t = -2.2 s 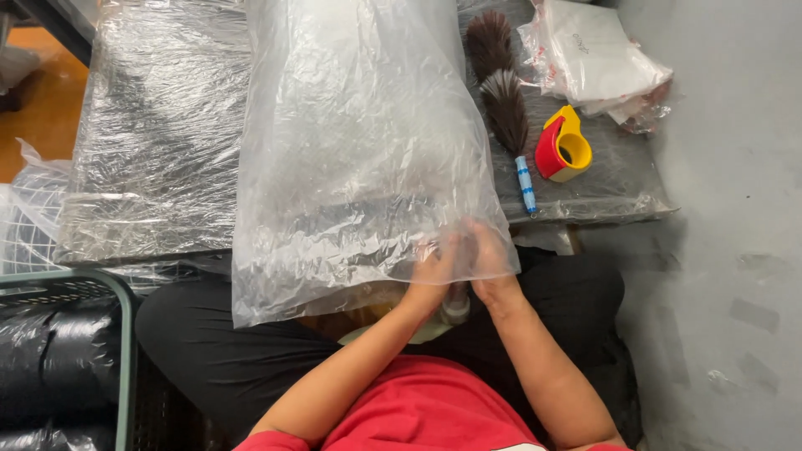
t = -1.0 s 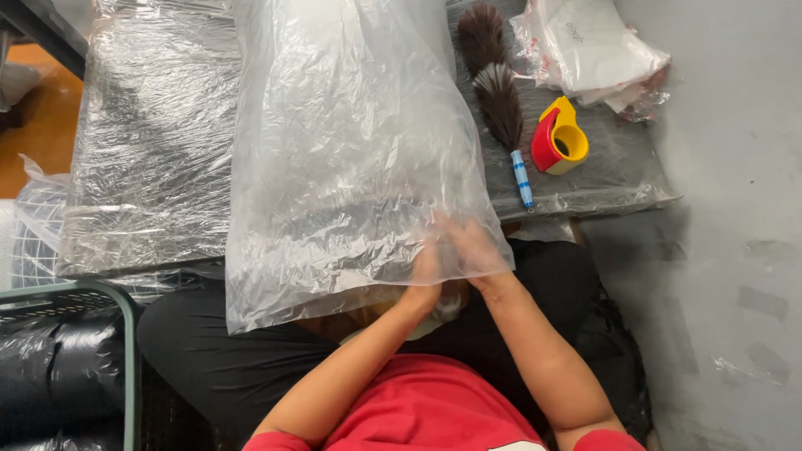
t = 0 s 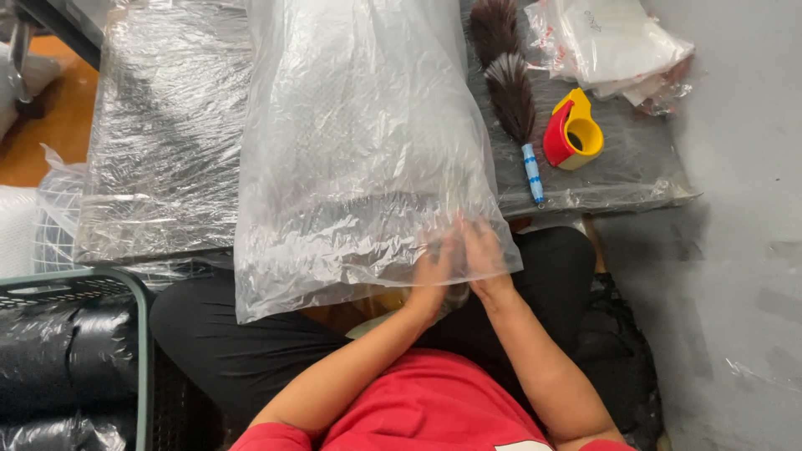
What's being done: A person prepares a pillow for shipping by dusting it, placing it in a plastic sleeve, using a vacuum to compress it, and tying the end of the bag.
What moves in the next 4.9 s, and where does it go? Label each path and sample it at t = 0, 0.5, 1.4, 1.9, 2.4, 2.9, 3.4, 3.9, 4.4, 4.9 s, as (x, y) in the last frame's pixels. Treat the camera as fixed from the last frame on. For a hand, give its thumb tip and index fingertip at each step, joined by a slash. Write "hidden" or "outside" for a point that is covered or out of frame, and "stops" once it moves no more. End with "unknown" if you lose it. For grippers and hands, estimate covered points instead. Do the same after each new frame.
left hand: (461, 235)/(454, 241) (459, 239)/(463, 249) (462, 249)/(469, 243) (473, 258)/(468, 242) (474, 233)/(458, 241) (456, 244)/(465, 252) (450, 271)/(451, 257) (382, 271)/(385, 258) (413, 285)/(415, 277) (328, 247)/(229, 236)
right hand: (460, 216)/(458, 215) (461, 213)/(462, 214) (524, 250)/(542, 216) (477, 282)/(464, 279) (489, 187)/(458, 203) (448, 224)/(449, 228) (442, 218)/(444, 217) (438, 223)/(442, 218) (433, 236)/(445, 221) (432, 242)/(441, 221)

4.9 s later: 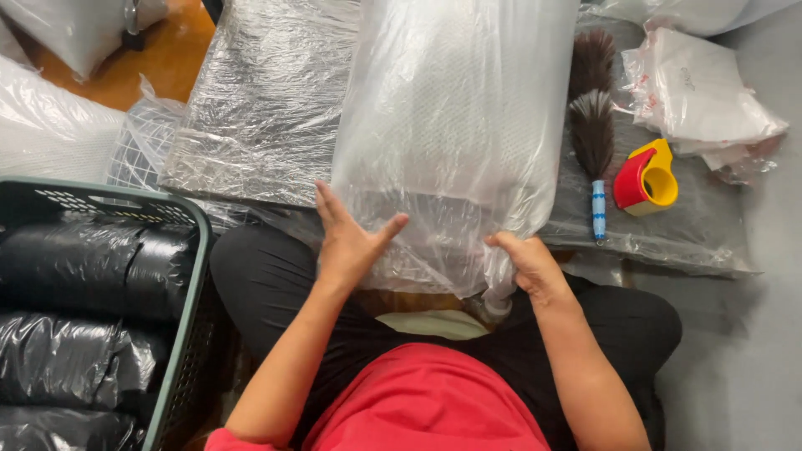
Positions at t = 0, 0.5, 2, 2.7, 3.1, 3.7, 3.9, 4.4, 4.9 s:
white pillow in clear plastic bag: (454, 115) (456, 119) (460, 120) (459, 118) (455, 119) (461, 110) (459, 104) (453, 95) (456, 93)
vacuum hose with gray nozzle: (497, 304) (488, 306) (478, 306) (470, 298) (464, 304) (460, 297) (459, 303) (467, 299) (457, 303)
left hand: (406, 217)/(315, 185) (401, 226)/(371, 226) (437, 235)/(422, 237) (438, 261)/(412, 244) (427, 265)/(420, 257) (421, 270)/(400, 252) (398, 188)/(363, 201) (418, 174)/(383, 191) (451, 230)/(397, 218)
right hand: (488, 242)/(498, 226) (482, 242)/(492, 224) (464, 218)/(477, 208) (444, 226)/(458, 224) (422, 229)/(442, 211) (413, 230)/(437, 210) (415, 233)/(440, 210) (420, 242)/(433, 230) (438, 224)/(436, 237)

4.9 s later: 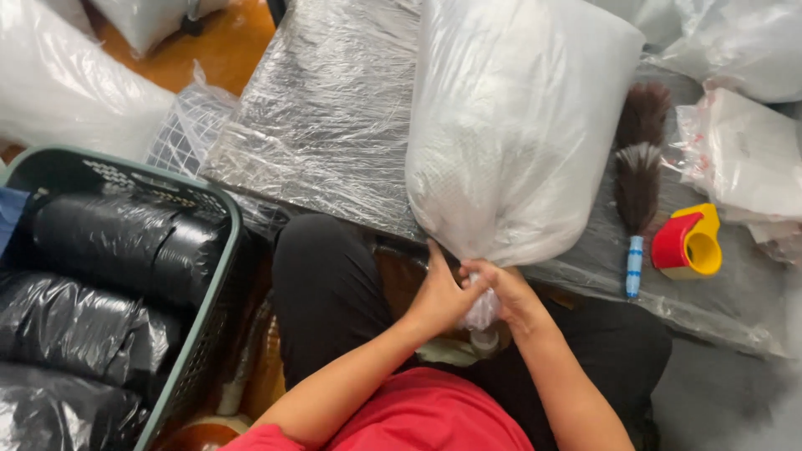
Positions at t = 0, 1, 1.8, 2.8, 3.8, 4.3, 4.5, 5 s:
white pillow in clear plastic bag: (514, 128) (509, 134) (533, 124) (531, 138) (522, 141) (533, 135) (529, 127) (513, 130)
vacuum hose with gray nozzle: (484, 338) (472, 346) (506, 337) (497, 336) (501, 347) (498, 345) (491, 343) hidden
left hand: (493, 268)/(435, 245) (479, 311)/(446, 305) (601, 163)/(591, 103) (490, 308)/(461, 278) (496, 311)/(488, 290) (463, 311)/(458, 275) (390, 297)/(389, 280) (293, 340)/(295, 338)
right hand: (474, 256)/(469, 267) (472, 270)/(474, 280) (481, 270)/(478, 271) (485, 266)/(483, 275) (488, 269)/(483, 284) (487, 268)/(486, 272) (486, 268)/(487, 271) (516, 236)/(521, 248)

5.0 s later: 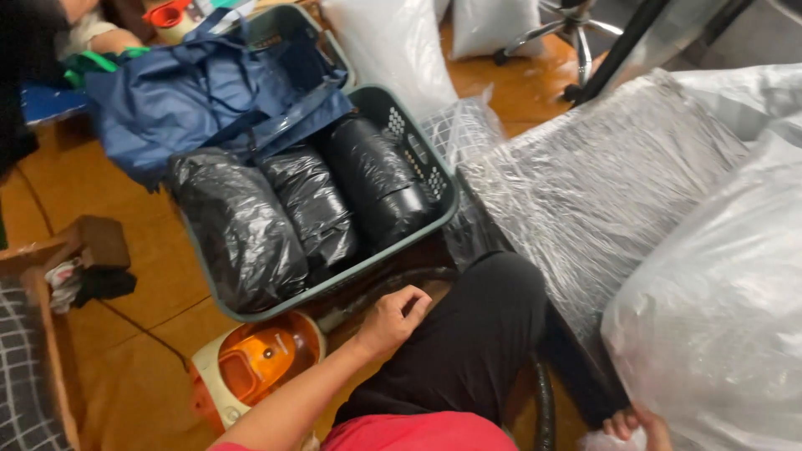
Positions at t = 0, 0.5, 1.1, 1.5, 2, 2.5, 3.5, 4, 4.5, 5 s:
white pillow in clear plastic bag: (727, 313) (706, 310) (783, 301) (782, 314) (721, 302) (644, 331) (742, 295) (767, 313) (760, 336) (784, 329)
vacuum hose with gray nozzle: hidden hidden outside outside (548, 450) (563, 448) outside outside outside outside
left hand: (425, 307)/(424, 306) (394, 324)/(392, 324) (378, 332)/(374, 323) (465, 279)/(470, 265) (324, 313)/(321, 305) (198, 436)/(180, 444) (226, 401)/(213, 424) unknown
right hand: (641, 405)/(638, 420) (655, 381)/(652, 399) (633, 393)/(628, 406) (613, 397)/(608, 397) (604, 393)/(600, 404) (630, 380)/(631, 397) (617, 391)/(617, 394) (609, 388)/(603, 407) (602, 398)/(597, 409) (609, 403)/(604, 410)

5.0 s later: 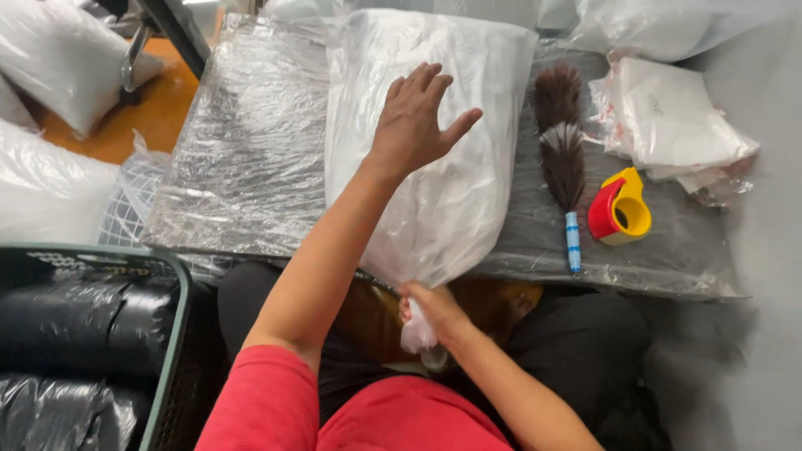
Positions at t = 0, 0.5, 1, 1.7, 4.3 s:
white pillow in clear plastic bag: (426, 144) (444, 153) (442, 155) (438, 162) (435, 173)
left hand: (473, 118)/(443, 85) (493, 111)/(471, 78) (486, 110)/(463, 79) (485, 96)/(451, 82) (451, 71)/(424, 62)
right hand: (405, 291)/(407, 299) (413, 294)/(412, 305) (417, 298)/(416, 305) (422, 304)/(423, 316) (410, 323)/(407, 320)

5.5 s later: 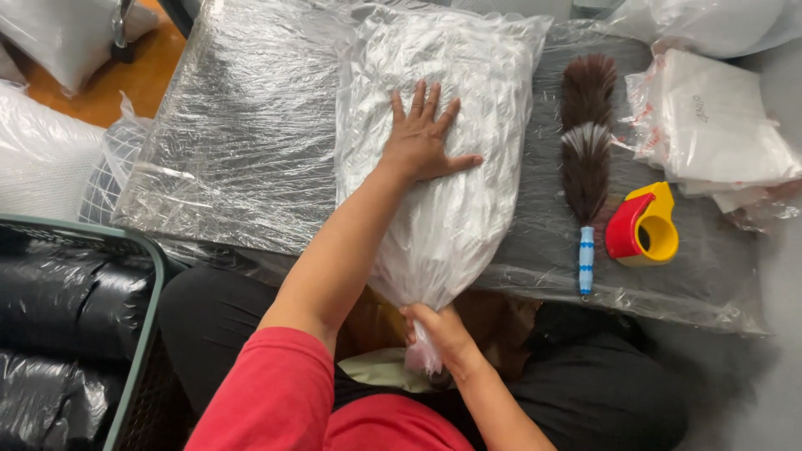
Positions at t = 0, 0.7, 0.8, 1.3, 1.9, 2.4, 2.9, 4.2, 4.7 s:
left hand: (479, 161)/(456, 100) (517, 210)/(514, 158) (495, 200)/(495, 159) (393, 162)/(382, 133) (444, 166)/(410, 123) (443, 165)/(412, 126) (461, 158)/(423, 108) (411, 170)/(382, 133) (410, 186)/(375, 151)
right hand: (410, 311)/(408, 316) (415, 313)/(406, 312) (411, 313)/(411, 319) (407, 312)/(405, 315) (401, 308)/(409, 320) (402, 312)/(412, 325) (409, 312)/(407, 317) (406, 311)/(406, 319) (402, 315)/(412, 334)

